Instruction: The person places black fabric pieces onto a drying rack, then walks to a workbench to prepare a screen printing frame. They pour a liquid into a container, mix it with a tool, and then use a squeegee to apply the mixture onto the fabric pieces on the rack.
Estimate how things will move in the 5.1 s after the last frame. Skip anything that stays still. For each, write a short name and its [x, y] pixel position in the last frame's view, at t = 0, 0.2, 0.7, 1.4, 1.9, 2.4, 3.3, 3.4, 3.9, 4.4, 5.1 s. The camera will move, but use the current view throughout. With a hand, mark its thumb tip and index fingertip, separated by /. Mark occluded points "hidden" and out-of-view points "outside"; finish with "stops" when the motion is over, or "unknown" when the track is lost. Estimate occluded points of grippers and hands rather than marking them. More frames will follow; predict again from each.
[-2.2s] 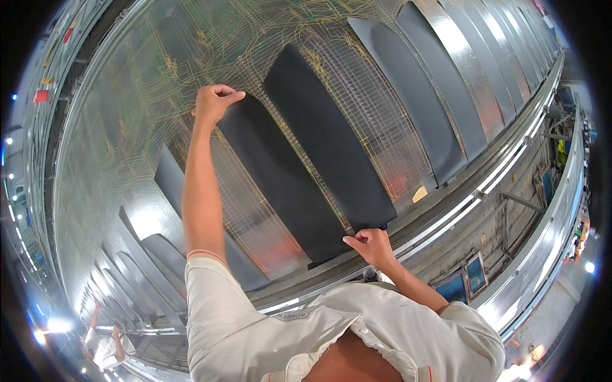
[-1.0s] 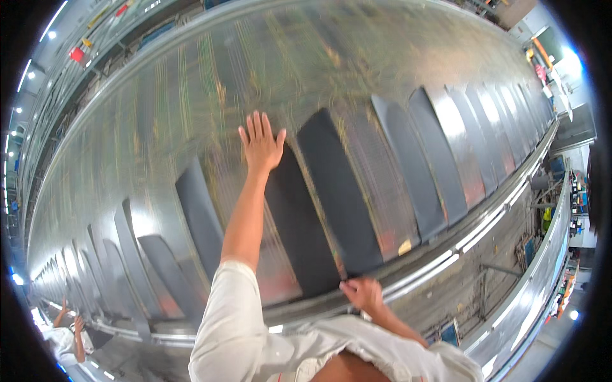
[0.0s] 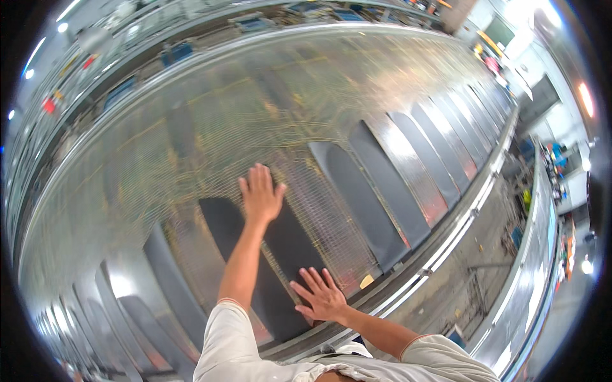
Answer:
left hand: [283, 186]/[264, 167] [280, 184]/[263, 165] [314, 296]/[303, 279] [279, 320]/[278, 296] [244, 339]/[239, 329] [205, 265]/[184, 252] [423, 303]/[420, 289] [433, 307]/[430, 296] [486, 228]/[483, 223] [468, 189]/[463, 189] [502, 148]/[500, 149]
right hand: [298, 306]/[293, 282] [296, 307]/[291, 281] [343, 208]/[341, 192] [284, 180]/[287, 153] [292, 313]/[266, 312] [299, 321]/[272, 315] [436, 312]/[432, 306] [489, 291]/[487, 285] [567, 226]/[568, 225] [509, 233]/[505, 238] [502, 199]/[500, 201]

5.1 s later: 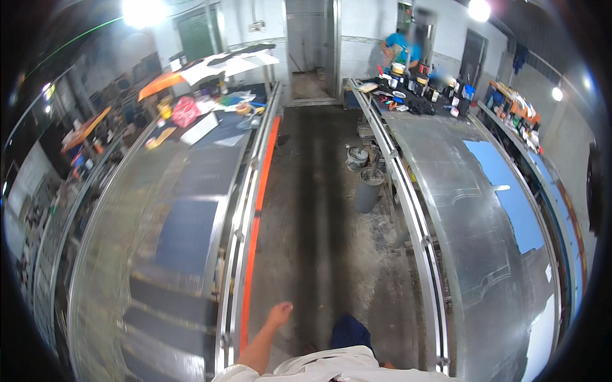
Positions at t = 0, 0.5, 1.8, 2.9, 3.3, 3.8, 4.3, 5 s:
left hand: [294, 308]/[292, 306] [292, 255]/[292, 260] [303, 105]/[303, 110] [254, 110]/[256, 113] [200, 116]/[201, 119] [180, 124]/[182, 126] [153, 136]/[153, 137] [111, 145]/[109, 148]
right hand: [376, 361]/[380, 354] [374, 197]/[374, 199] [330, 86]/[329, 88] [227, 89]/[226, 90] [222, 100]/[223, 101] [165, 92]/[164, 94] [136, 77]/[136, 80] [114, 110]/[115, 110]

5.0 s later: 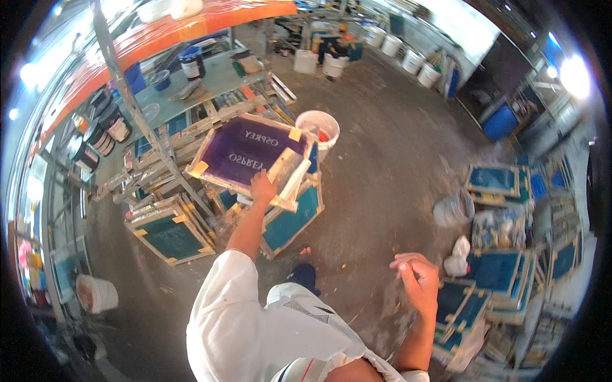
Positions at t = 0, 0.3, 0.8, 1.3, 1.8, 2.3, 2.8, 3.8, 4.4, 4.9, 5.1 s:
purple OSPREY screen printing frame: [250, 153] [250, 153] [257, 155] [256, 175] [345, 213] [397, 177] [417, 119] [384, 48] [352, 33] [341, 34] [342, 37]
wooden-handled squeegee: [289, 172] [292, 173] [295, 218] [344, 236] [389, 252] [416, 185] [410, 125] hidden [327, 59] [311, 37] [313, 31]
left hand: [278, 181]/[263, 170] [293, 187]/[272, 175] [302, 241]/[290, 240] [347, 272]/[340, 273] [385, 251]/[381, 261] [419, 176]/[409, 192] [414, 130]/[405, 139] [361, 48]/[365, 52] [325, 60]/[316, 62] [307, 38]/[306, 42] [308, 32]/[307, 36]
right hand: [400, 265]/[398, 272] [388, 193]/[384, 191] [292, 138]/[290, 134] [290, 158]/[290, 164] [385, 211]/[374, 206] [426, 193]/[421, 187] [431, 143]/[425, 137] [403, 65]/[405, 67] [369, 44]/[370, 45] [359, 41]/[361, 43] [358, 45]/[362, 49]

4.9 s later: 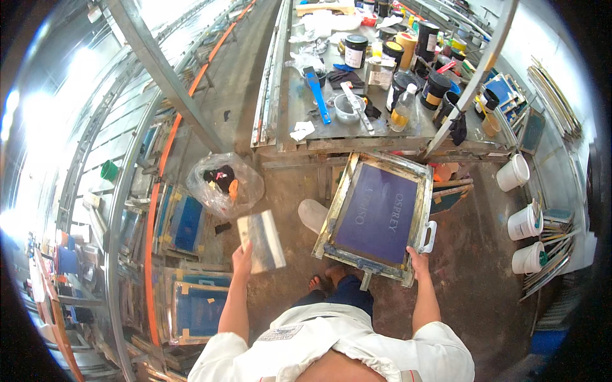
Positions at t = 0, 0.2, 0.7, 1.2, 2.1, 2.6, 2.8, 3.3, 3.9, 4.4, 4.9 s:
wooden-handled squeegee: [261, 241] [289, 210] [295, 184] [295, 174] stops
clear plastic cup of gray ink: [347, 108] [347, 108] [347, 108] [347, 108] [348, 128] [297, 177] [277, 231] [242, 288] [276, 306] [281, 307] [293, 304]
metal mixing spatula: [358, 107] [358, 107] [358, 107] [360, 104] [347, 121] [363, 183] [309, 288] [245, 349] [283, 344] [292, 350] [296, 346]
left hand: [251, 241]/[254, 243] [278, 206]/[282, 208] [286, 174]/[285, 179] [352, 142]/[332, 130] [355, 143]/[334, 128] [310, 202]/[286, 169] [285, 255]/[266, 211] [230, 290]/[247, 270] [254, 298]/[274, 285] [258, 298]/[281, 285] [272, 293]/[292, 282]
right hand: [409, 248]/[419, 241] [409, 245]/[419, 245] [432, 234]/[445, 226] [374, 136]/[367, 120] [363, 148]/[353, 132] [425, 197]/[427, 174] [377, 274]/[377, 248] [284, 338]/[274, 327] [300, 324]/[302, 315] [312, 327]/[314, 318] [317, 332]/[319, 325]

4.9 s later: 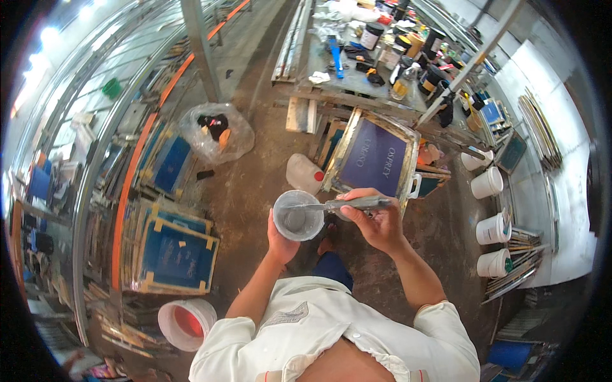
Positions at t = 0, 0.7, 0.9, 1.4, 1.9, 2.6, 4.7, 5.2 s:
clear plastic cup of gray ink: [297, 216] [331, 165] [340, 149] [338, 149] [320, 189] [296, 222] [343, 149] [336, 142]
metal mixing spatula: [338, 204] [330, 223] [338, 205] [346, 205] [332, 249] [315, 277] [342, 198] [338, 181]
clear plastic bottle with white cap: [404, 82] [404, 82] [404, 82] [401, 87] [369, 162] [327, 202] [389, 127] [392, 83]
left hand: [272, 209]/[294, 201] [309, 162]/[331, 158] [313, 148]/[338, 145] [332, 164]/[326, 151] [292, 182]/[315, 173] [269, 211]/[295, 202] [326, 153]/[333, 144] [316, 150]/[321, 143]
right hand: [345, 211]/[347, 203] [400, 132]/[404, 123] [401, 97]/[415, 93] [394, 94]/[402, 88] [382, 179]/[380, 148] [354, 184]/[340, 179] [387, 152]/[391, 130] [383, 89]/[395, 85]

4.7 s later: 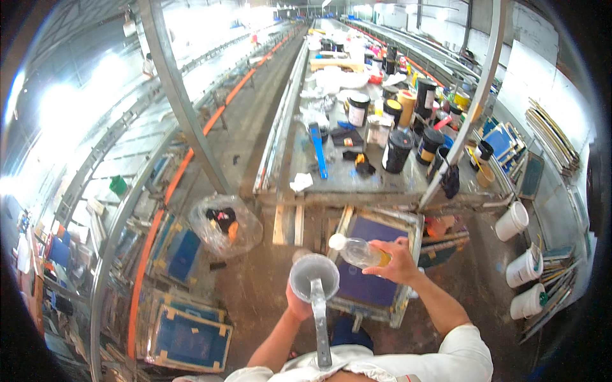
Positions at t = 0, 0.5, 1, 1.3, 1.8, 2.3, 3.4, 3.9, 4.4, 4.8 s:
clear plastic cup of gray ink: [314, 279] [307, 272] [282, 297] [265, 326] [256, 362] [262, 373] [268, 371] [263, 376] [269, 374] [272, 374]
metal mixing spatula: [320, 321] [319, 301] [306, 331] [286, 371] outside outside outside outside outside outside
clear plastic bottle with white cap: [361, 252] [382, 168] stops
left hand: [301, 279]/[311, 265] [295, 272]/[303, 261] [266, 299]/[279, 286] [245, 330]/[256, 316] [232, 362]/[244, 351] [237, 372]/[252, 361] [243, 370]/[257, 360] [240, 377]/[253, 364] [242, 372]/[259, 363] [246, 371]/[262, 362]
right hand: [366, 272]/[371, 245] [374, 176]/[388, 167] [358, 231]/[361, 226] outside outside outside outside outside outside outside

